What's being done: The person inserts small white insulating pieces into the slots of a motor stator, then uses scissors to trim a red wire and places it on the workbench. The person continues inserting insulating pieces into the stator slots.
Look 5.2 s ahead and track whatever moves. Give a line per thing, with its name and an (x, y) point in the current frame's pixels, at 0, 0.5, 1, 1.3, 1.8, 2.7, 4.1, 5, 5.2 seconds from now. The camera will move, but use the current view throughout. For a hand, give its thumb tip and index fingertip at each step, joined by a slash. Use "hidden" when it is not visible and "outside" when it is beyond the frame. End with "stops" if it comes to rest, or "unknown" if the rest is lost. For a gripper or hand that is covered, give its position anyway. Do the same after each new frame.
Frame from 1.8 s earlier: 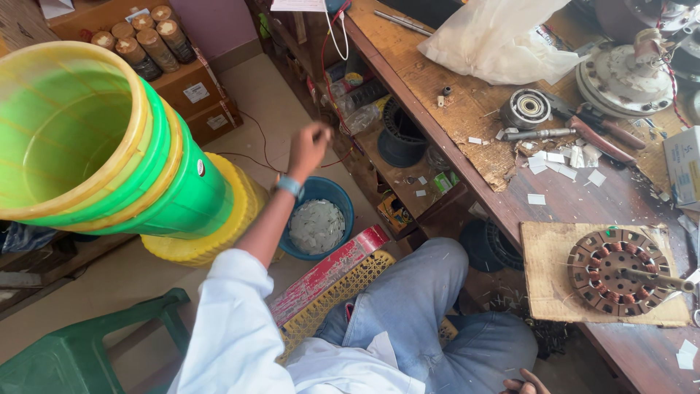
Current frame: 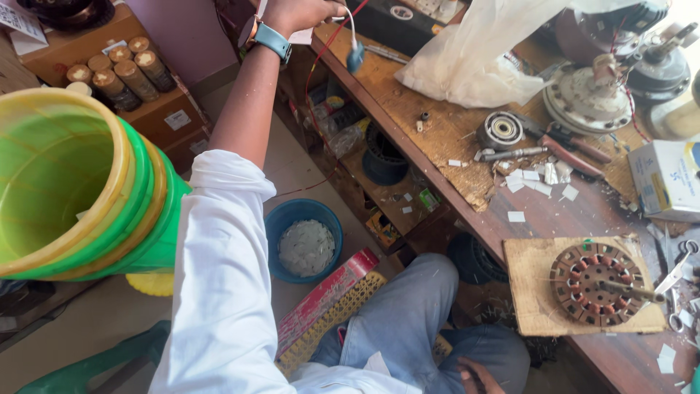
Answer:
copper-wound motor stator with shaft: (596, 283) (596, 283) (596, 283) (596, 283) (596, 283) (600, 289) (599, 278) (638, 258) (617, 269)
white cable with blue clip: hidden hidden outside hidden hidden hidden (422, 9) stops

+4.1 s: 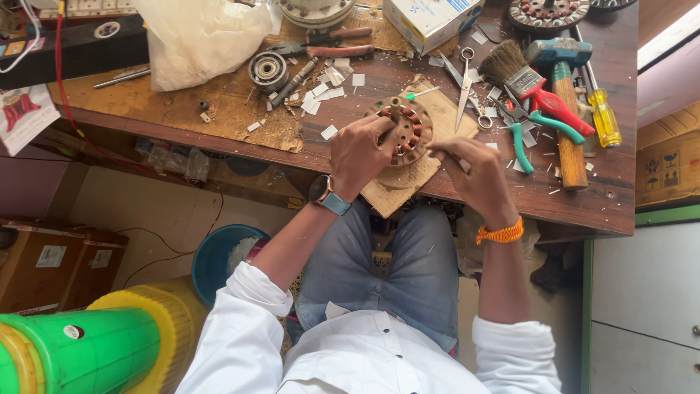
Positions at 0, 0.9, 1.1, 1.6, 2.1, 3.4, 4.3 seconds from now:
copper-wound motor stator with shaft: (400, 131) (410, 96) (413, 113) (398, 117) stops
small white insulating piece: (329, 132) (329, 132) (329, 132) (329, 132) (330, 147) (375, 234) (392, 106)
left hand: (396, 130)/(392, 126) (384, 82)/(384, 78) (389, 97)/(394, 101) (378, 139)/(383, 135) (330, 181)/(325, 152) (374, 242)/(365, 244) (398, 133)/(381, 98)
right hand: (436, 154)/(430, 144) (464, 170)/(460, 162) (465, 165)/(462, 159) (468, 167)/(463, 160) (470, 171)/(466, 167) (379, 249)/(383, 237) (398, 110)/(397, 104)

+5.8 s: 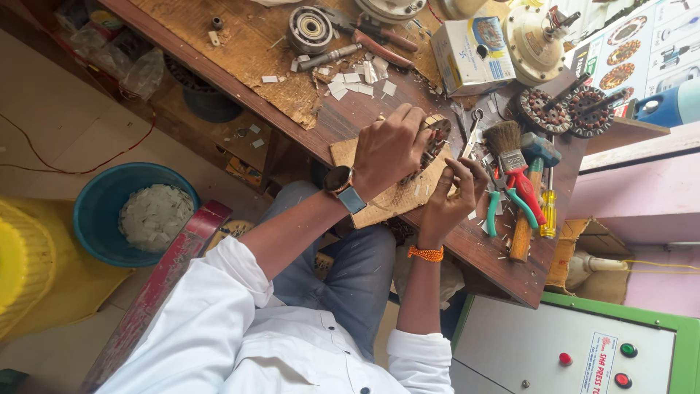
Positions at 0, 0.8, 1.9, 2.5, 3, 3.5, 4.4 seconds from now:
copper-wound motor stator with shaft: (427, 144) (453, 176) (424, 161) stops
square cardboard mat: (394, 175) (388, 165) (400, 161) stops
small white insulating piece: hidden hidden hidden (352, 209) (374, 220) (379, 234) (389, 239)
left hand: (431, 131)/(419, 122) (391, 223)/(393, 180) (338, 84)/(331, 72) (347, 211)/(350, 197) (368, 223)/(366, 218) (378, 245)/(386, 225) (398, 241)/(384, 239)
right hand: (447, 167)/(446, 160) (409, 195)/(499, 172) (415, 200)/(437, 146) (412, 216)/(409, 208) (381, 224)/(385, 212) (386, 229)/(385, 221) (385, 245)/(390, 241)

